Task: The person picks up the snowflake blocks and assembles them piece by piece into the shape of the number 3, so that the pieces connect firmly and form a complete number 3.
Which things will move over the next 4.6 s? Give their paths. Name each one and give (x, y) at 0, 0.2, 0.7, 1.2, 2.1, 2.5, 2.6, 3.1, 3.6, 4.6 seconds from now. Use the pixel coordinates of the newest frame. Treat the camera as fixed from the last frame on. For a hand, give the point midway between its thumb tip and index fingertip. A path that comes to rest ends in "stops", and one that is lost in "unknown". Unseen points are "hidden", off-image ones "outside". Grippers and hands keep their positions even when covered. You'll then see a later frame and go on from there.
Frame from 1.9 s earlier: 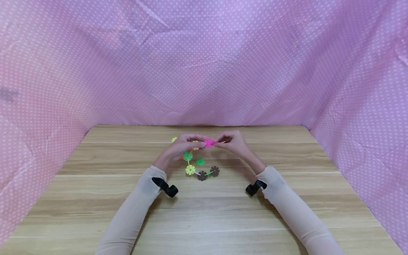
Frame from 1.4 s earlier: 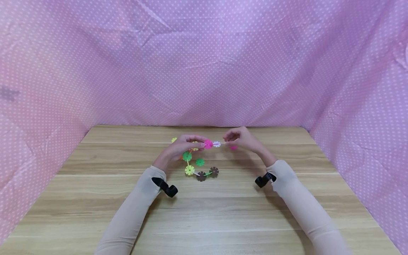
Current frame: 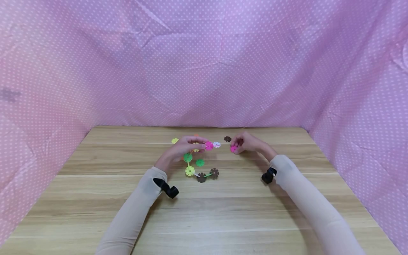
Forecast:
pink snowflake block: (234, 149) (233, 149) (225, 145) (223, 142) (219, 143) (216, 143) (216, 143) (215, 144) (215, 143) (215, 153)
right hand: (232, 151) (231, 151) (224, 145) (221, 142) (217, 144) (215, 142) (215, 142) (214, 143) (214, 140) (215, 154)

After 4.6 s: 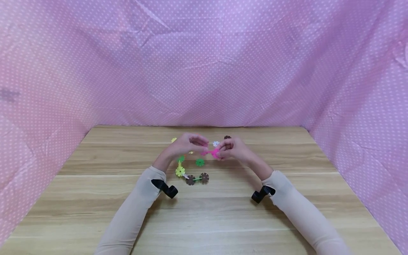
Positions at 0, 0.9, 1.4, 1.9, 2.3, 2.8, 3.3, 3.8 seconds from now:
multicolored snowflake block chain: (182, 159) (191, 151) (193, 145) (193, 141) (192, 139) (188, 138) (191, 137) (199, 134)
dark pink snowflake block: (210, 151) (212, 149) (208, 155) (204, 156) (199, 157) (194, 156) (194, 155) (201, 153)
pink snowflake block: (215, 153) (217, 152) (212, 161) (207, 162) (199, 163) (193, 162) (193, 162) (200, 159)
green snowflake block: (200, 162) (200, 162) (200, 162) (200, 162) (200, 162) (200, 163) (205, 162) (214, 158)
left hand: (206, 146) (201, 150) (201, 150) (199, 150) (196, 149) (191, 147) (193, 147) (201, 145)
right hand: (215, 154) (217, 153) (211, 160) (209, 166) (210, 164) (197, 164) (203, 164) (213, 157)

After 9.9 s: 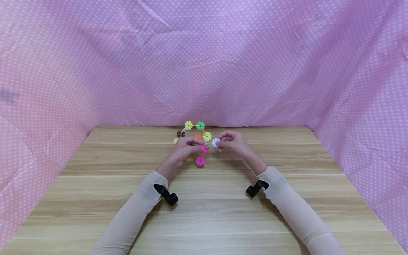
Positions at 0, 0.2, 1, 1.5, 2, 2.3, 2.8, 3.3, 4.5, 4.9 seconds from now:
left hand: (202, 146) (202, 146) (202, 144) (203, 145) (202, 142) (203, 143) (204, 143) (205, 143) (203, 138) (203, 139)

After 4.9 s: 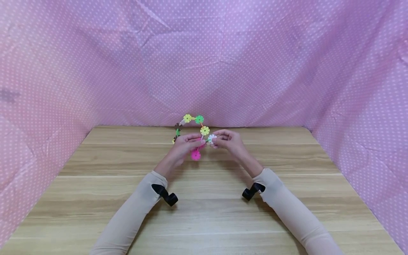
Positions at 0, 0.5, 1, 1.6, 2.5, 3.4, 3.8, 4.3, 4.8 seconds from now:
pink snowflake block: (196, 155) (197, 158) (195, 157) (195, 159) (196, 158) (194, 153) (195, 154) (194, 155) (205, 160)
brown snowflake block: hidden hidden (229, 139) (228, 138) (225, 143) (217, 135) stops
right hand: (211, 138) (212, 139) (224, 130) (228, 139) (224, 143) (217, 136) stops

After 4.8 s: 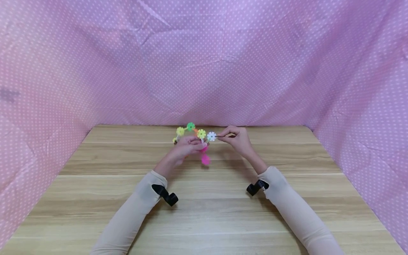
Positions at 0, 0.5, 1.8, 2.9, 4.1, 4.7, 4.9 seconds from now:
multicolored snowflake block chain: (195, 133) (197, 142) (195, 161) (177, 153) (181, 155) stops
dark pink snowflake block: (204, 154) (210, 160) (205, 175) (194, 164) (197, 167) stops
pink snowflake block: (205, 160) (212, 166) (208, 181) (199, 167) (201, 172) stops
green snowflake block: (207, 141) (208, 147) (201, 158) hidden hidden hidden hidden
white snowflake block: (212, 137) (213, 142) (205, 155) (188, 147) (192, 150) stops
brown snowflake block: (218, 136) (220, 141) (211, 152) (192, 142) (195, 144) stops
pink snowflake block: hidden hidden hidden (196, 147) (202, 151) (207, 140) (206, 140)
left hand: (205, 144) (205, 154) (204, 155) (184, 146) (189, 148) stops
right hand: (217, 138) (218, 141) (209, 154) (201, 149) (200, 153) (205, 138) (205, 138)

